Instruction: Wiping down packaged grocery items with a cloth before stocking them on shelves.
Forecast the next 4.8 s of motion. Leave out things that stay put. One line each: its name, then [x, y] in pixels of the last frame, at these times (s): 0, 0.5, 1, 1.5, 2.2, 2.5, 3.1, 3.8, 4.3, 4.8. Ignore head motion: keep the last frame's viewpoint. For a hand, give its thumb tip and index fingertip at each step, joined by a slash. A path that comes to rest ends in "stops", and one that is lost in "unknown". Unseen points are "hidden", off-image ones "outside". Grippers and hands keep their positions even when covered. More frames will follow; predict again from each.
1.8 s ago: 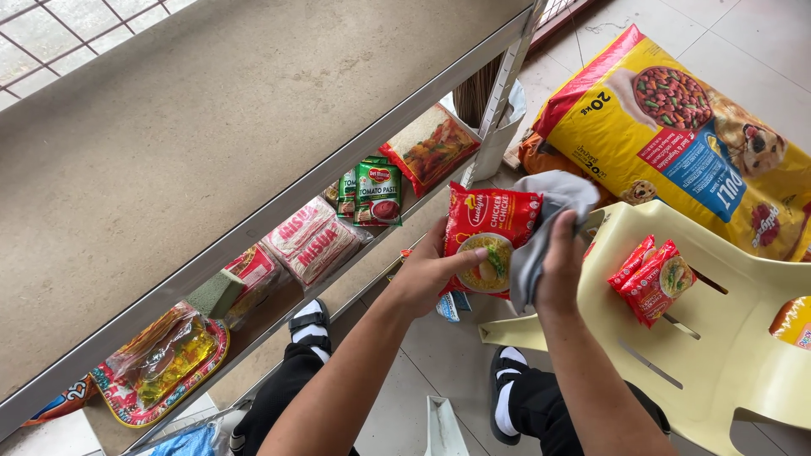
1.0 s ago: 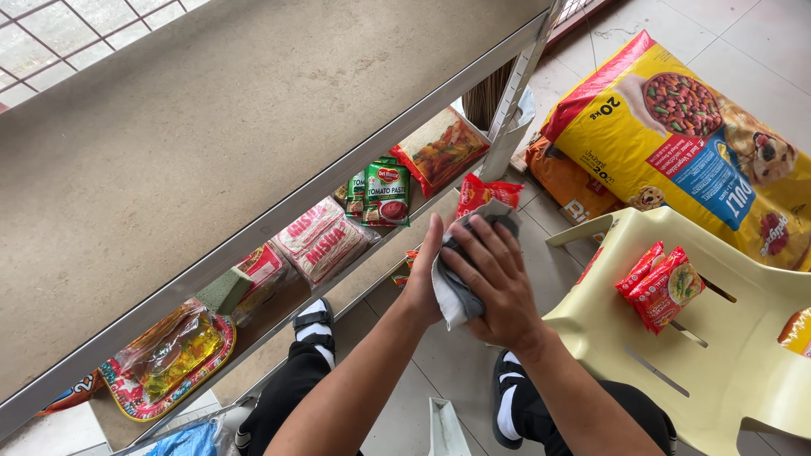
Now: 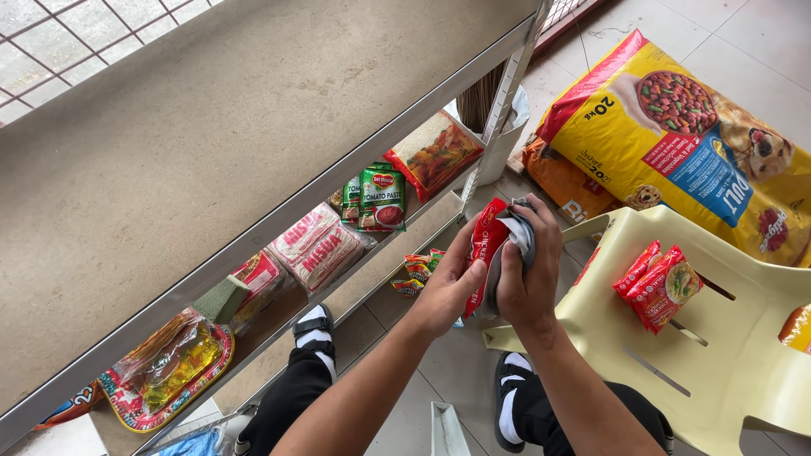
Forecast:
red chicken noodle packet: [484, 253] [482, 252] [472, 248] [463, 236] [428, 222] [441, 219] [451, 243] [470, 204] [460, 244] [447, 243]
gray and white cloth: [514, 241] [504, 242] [489, 253] [485, 263] [455, 290] [443, 288] [481, 255] [461, 268] [489, 250] [466, 265]
left hand: [484, 261]/[483, 214] [496, 276]/[483, 212] [469, 248]/[470, 207] [416, 223]/[465, 210] [366, 212]/[440, 202] [389, 215]/[461, 216] [395, 217]/[475, 220] [416, 224]/[486, 231] [404, 222]/[479, 218] [403, 222]/[474, 220]
right hand: [509, 242]/[515, 209] [496, 249]/[498, 213] [487, 254]/[482, 214] [490, 250]/[500, 206] [447, 304]/[436, 275] [437, 305]/[425, 264] [484, 276]/[481, 233] [458, 294]/[451, 240] [484, 250]/[498, 207] [455, 280]/[457, 224]

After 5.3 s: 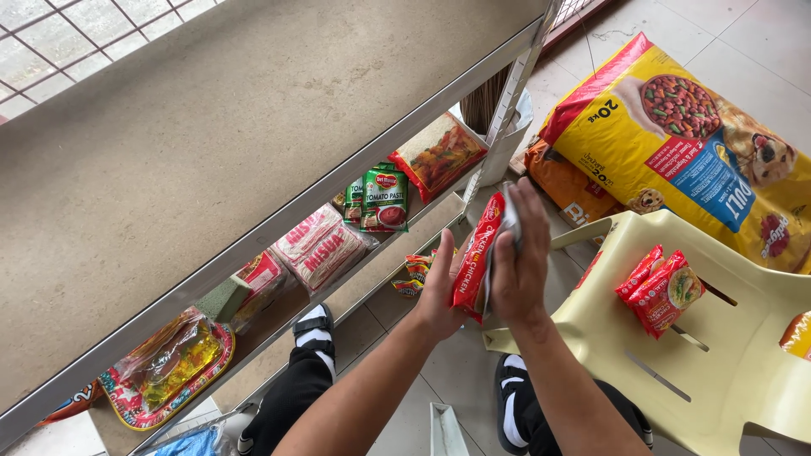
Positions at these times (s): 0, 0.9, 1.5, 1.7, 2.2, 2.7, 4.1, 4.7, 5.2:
red chicken noodle packet: [478, 258] [489, 251] [473, 245] [471, 245] [467, 250] [463, 210] [488, 253] [443, 217] [480, 242]
gray and white cloth: [506, 241] [470, 317] [528, 278] [535, 258] [499, 253] [454, 263] [523, 231] [463, 259] [513, 234]
left hand: [442, 231]/[497, 225] [464, 239]/[480, 199] [479, 252]/[456, 214] [466, 243]/[453, 216] [463, 238]/[481, 225] [420, 218]/[467, 206] [444, 229]/[499, 227] [364, 209]/[453, 197] [429, 224]/[486, 209]
right hand: [508, 235]/[513, 191] [512, 233]/[483, 223] [545, 217]/[502, 219] [576, 220]/[530, 214] [496, 284]/[488, 231] [444, 304]/[432, 255] [525, 228]/[520, 192] [454, 275]/[448, 236] [516, 236]/[515, 196]

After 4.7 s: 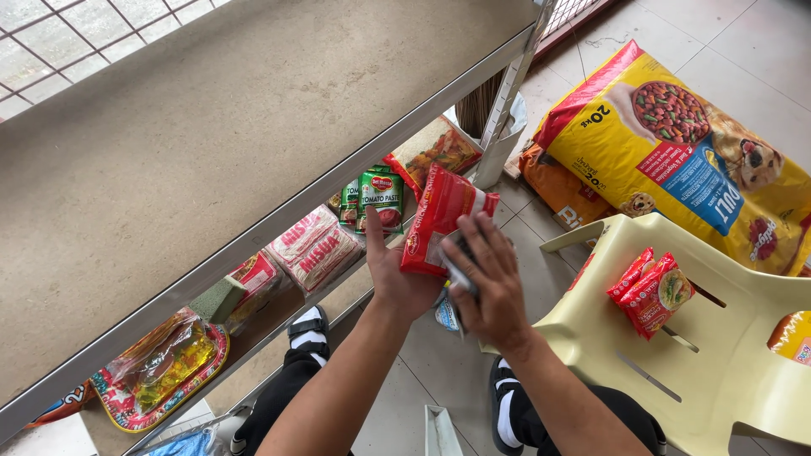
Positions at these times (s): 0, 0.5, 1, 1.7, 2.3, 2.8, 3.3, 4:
red chicken noodle packet: [441, 222] [478, 247] [498, 234] [484, 258] [490, 259] [450, 239] [462, 250] [465, 223]
gray and white cloth: [461, 263] [510, 239] [510, 292] [535, 282] [572, 248] [472, 256] [493, 253] [468, 265]
left hand: [363, 214]/[451, 202] [428, 229]/[484, 214] [487, 261]/[494, 219] [493, 286]/[474, 262] [475, 278]/[471, 240] [435, 223]/[466, 222] [449, 239]/[459, 226] [465, 284]/[458, 225]
right hand: [452, 280]/[446, 241] [513, 240]/[512, 201] [540, 243]/[487, 217] [544, 219]/[496, 218] [582, 232]/[528, 207] [463, 290]/[453, 251] [490, 257]/[485, 225] [464, 313]/[444, 265]

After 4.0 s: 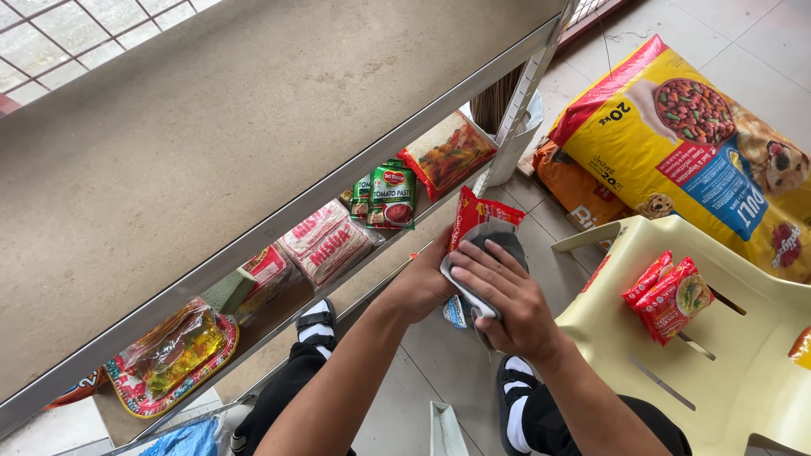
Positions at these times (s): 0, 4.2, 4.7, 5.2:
red chicken noodle packet: [479, 220] outside outside outside
gray and white cloth: [483, 263] hidden hidden [497, 319]
left hand: [477, 283]/[471, 223] outside outside unknown

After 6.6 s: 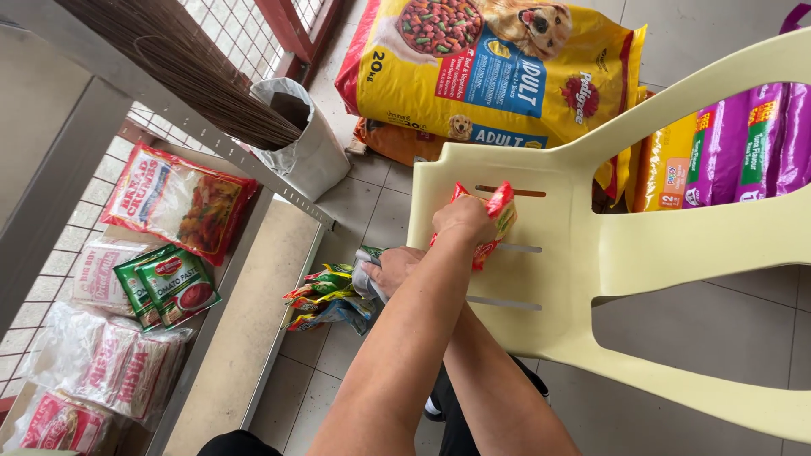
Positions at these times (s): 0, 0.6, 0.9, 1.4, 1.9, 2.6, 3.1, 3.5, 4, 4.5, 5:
gray and white cloth: [369, 274] [340, 233] [324, 210] [173, 301] [177, 297] [216, 257] [201, 271] [165, 315] [166, 323] [172, 291] [168, 315]
red chicken noodle packet: [492, 222] [347, 223] [250, 285] [157, 266] [151, 251] [215, 276] [222, 272] [196, 234] [181, 251] [182, 255] [170, 264]
left hand: [484, 232]/[474, 218] [346, 233]/[348, 205] [231, 281]/[247, 254] [154, 277]/[212, 242] [117, 283]/[198, 234] [152, 274]/[232, 228] [195, 271]/[235, 241] [192, 267]/[217, 245] [175, 268]/[198, 247] [167, 263]/[206, 235] [145, 276]/[194, 242]
right hand: [363, 267]/[392, 283] [346, 259]/[363, 256] [331, 204]/[335, 212] [198, 354]/[171, 297] [194, 348]/[173, 276] [213, 292]/[208, 234] [196, 299]/[189, 245] [180, 348]/[151, 301] [184, 354]/[148, 307] [189, 319]/[152, 277] [184, 346]/[144, 306]

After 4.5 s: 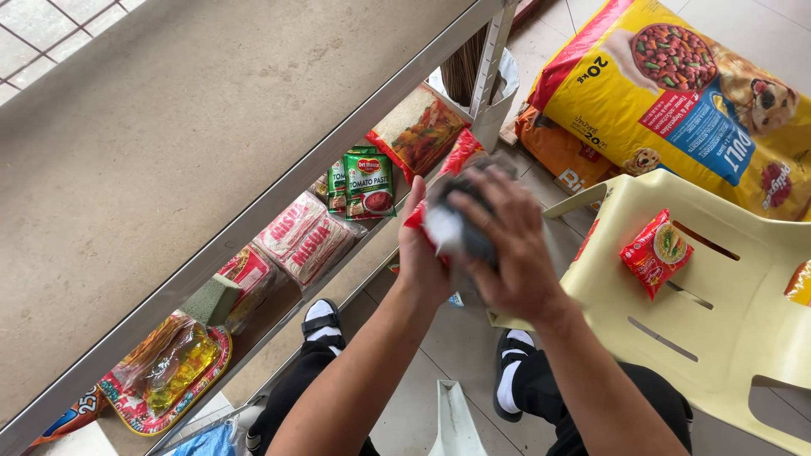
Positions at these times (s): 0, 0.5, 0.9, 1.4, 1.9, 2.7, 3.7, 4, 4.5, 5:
gray and white cloth: [461, 222] [451, 245] [440, 258] [421, 287] [427, 274] [463, 253] [472, 226] [475, 227] [455, 238] [446, 254]
red chicken noodle packet: [446, 184] [441, 189] [442, 194] [447, 201] [447, 199] [450, 206] [437, 222] [441, 229] [446, 188] [449, 189]
left hand: [414, 181]/[471, 175] [391, 183]/[473, 179] [395, 190]/[474, 187] [379, 189]/[459, 188] [382, 191]/[459, 182] [392, 190]/[474, 180] [397, 189]/[469, 178] [413, 196]/[477, 187] [409, 198]/[466, 185] [400, 195]/[466, 187]
right hand: [457, 256]/[454, 199] [448, 281]/[435, 224] [441, 286]/[439, 228] [427, 310]/[415, 259] [431, 311]/[421, 251] [462, 279]/[464, 220] [471, 252]/[465, 193] [472, 248]/[477, 188] [456, 264]/[455, 202] [447, 286]/[440, 222]

